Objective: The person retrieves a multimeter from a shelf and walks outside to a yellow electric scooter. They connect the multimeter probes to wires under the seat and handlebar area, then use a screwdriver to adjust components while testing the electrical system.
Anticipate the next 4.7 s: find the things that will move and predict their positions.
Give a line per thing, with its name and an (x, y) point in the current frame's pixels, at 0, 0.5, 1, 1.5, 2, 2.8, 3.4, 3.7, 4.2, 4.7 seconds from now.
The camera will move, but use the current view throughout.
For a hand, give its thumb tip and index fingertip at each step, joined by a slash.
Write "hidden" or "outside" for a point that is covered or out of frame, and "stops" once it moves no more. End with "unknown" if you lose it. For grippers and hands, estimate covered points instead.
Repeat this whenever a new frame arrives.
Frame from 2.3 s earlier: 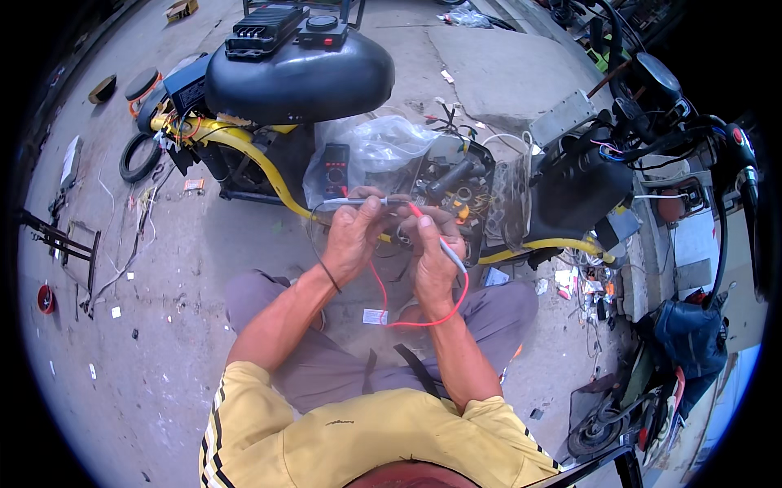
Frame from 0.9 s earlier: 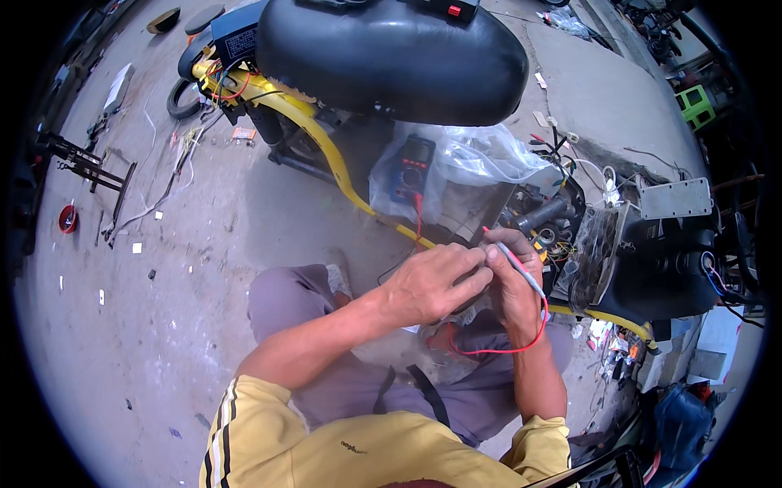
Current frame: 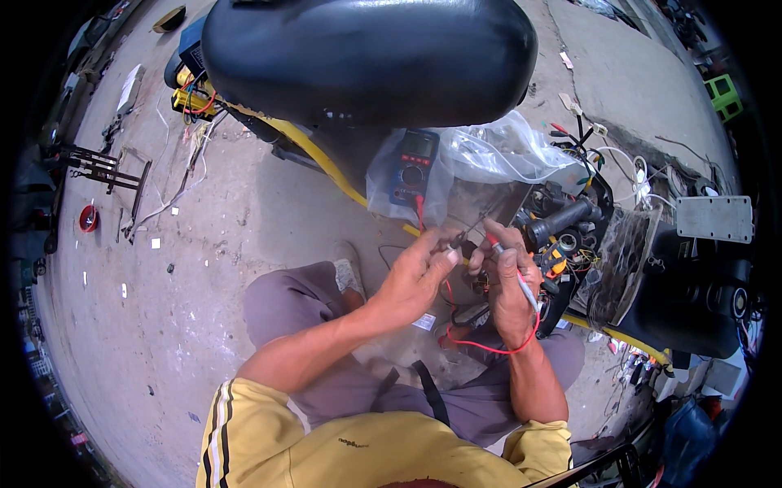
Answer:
red and grey multimeter test probes with leads: (513, 271) (507, 270) (505, 275) (506, 283) (508, 275) (506, 271) (498, 277) (495, 279) stops
left hand: (456, 256)/(457, 235) (453, 251)/(455, 240) (411, 196)/(399, 188) (413, 177)/(397, 174) (445, 216)/(441, 207) (463, 244)/(467, 235) (456, 250)/(462, 239) (454, 251)/(460, 241) (459, 253)/(463, 243) (425, 225)/(416, 217)
right hand: (500, 250)/(485, 228) (485, 251)/(477, 241) (481, 254)/(473, 246) (481, 264)/(474, 253) (487, 254)/(480, 242) (483, 252)/(480, 239) (471, 259)/(473, 248) (469, 260)/(471, 248) (472, 262)/(476, 250) (464, 261)/(465, 247)

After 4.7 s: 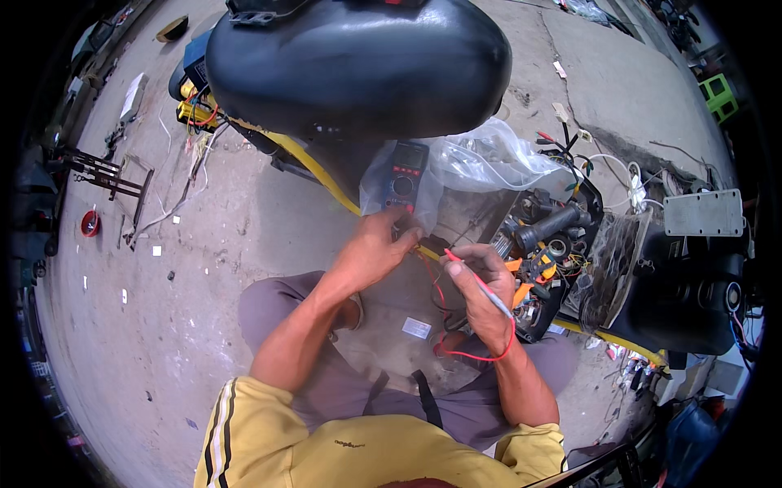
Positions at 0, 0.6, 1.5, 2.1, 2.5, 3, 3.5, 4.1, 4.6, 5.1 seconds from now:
left hand: (415, 232)/(408, 226) (385, 180)/(382, 173) (379, 173)/(374, 168) (369, 174)/(363, 170) (370, 177)/(363, 173) (370, 179)/(364, 176) (372, 181)/(365, 177) (377, 181)/(370, 178) (378, 176)/(368, 173) (438, 252)/(438, 244)

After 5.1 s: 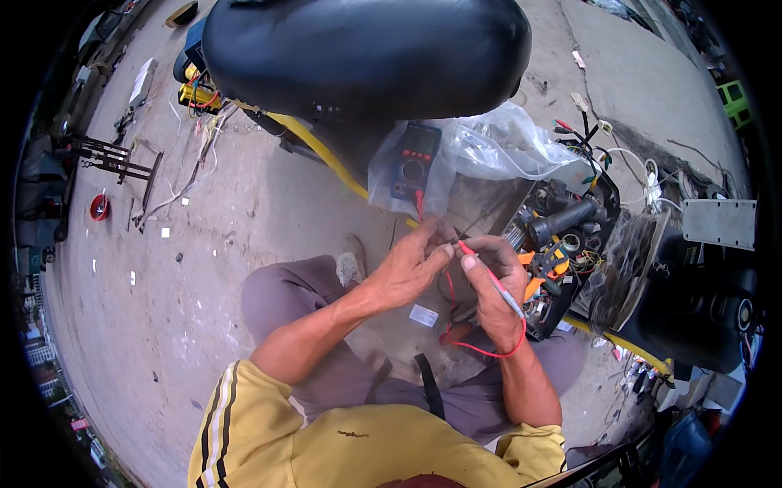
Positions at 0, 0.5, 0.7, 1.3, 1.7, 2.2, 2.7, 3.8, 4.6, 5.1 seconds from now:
left hand: (447, 241)/(448, 232) (450, 243)/(453, 239) (451, 244)/(452, 241) (451, 243)/(455, 244) (449, 244)/(454, 242) (450, 246)/(454, 248) (449, 249)/(453, 250) (401, 176)/(399, 167) (412, 174)/(405, 167) (412, 170)/(398, 165)

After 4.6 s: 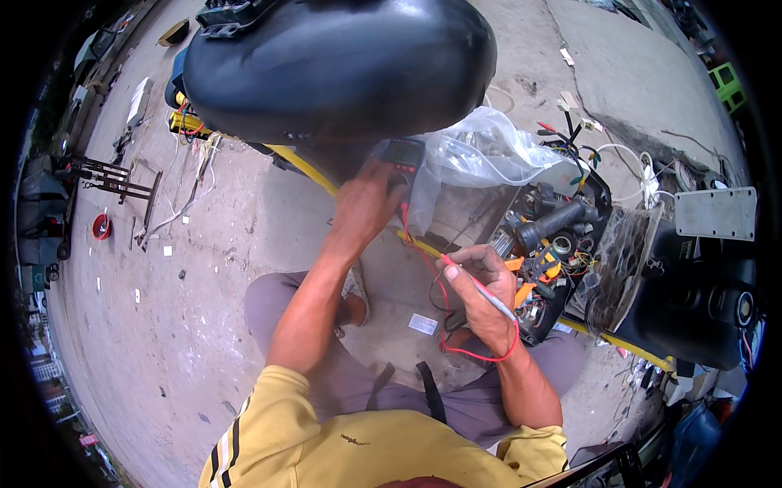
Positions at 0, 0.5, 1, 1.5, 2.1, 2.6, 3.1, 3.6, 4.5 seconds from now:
left hand: (399, 187)/(392, 180) (398, 182)/(384, 179) (433, 255)/(432, 250) (430, 251)/(433, 247) (432, 253)/(436, 252) (433, 259)/(436, 261) stops

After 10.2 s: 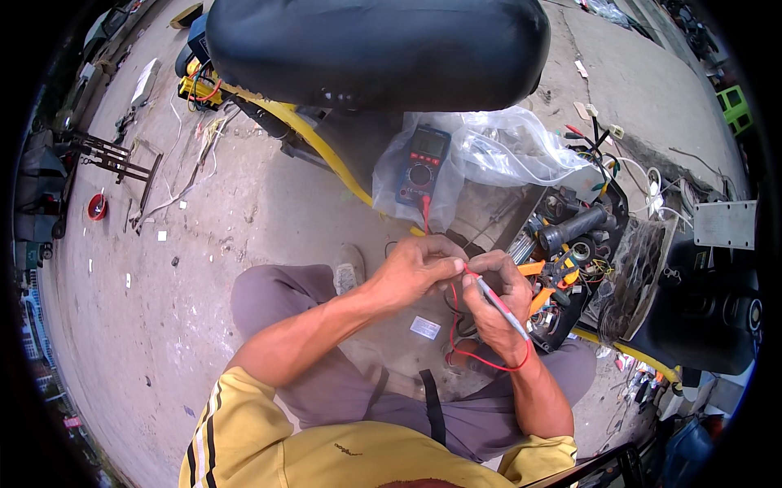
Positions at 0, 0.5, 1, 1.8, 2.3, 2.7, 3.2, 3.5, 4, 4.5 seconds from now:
red and grey multimeter test probes with leads: (496, 300) (492, 302) (508, 286) (507, 286) (499, 289) (495, 291) (495, 288) stops
left hand: (463, 263)/(464, 266) (419, 210)/(411, 195) (418, 202)/(408, 190) (416, 195)/(403, 183) (455, 260)/(454, 249) (453, 265)/(453, 257) (455, 266)/(455, 259) (460, 262)/(461, 256) stops
right hand: (466, 279)/(474, 268) (464, 277)/(469, 267) (476, 265)/(477, 252) (479, 264)/(475, 253) (468, 265)/(469, 253) (463, 267)/(466, 257) (464, 266)/(468, 257) stops

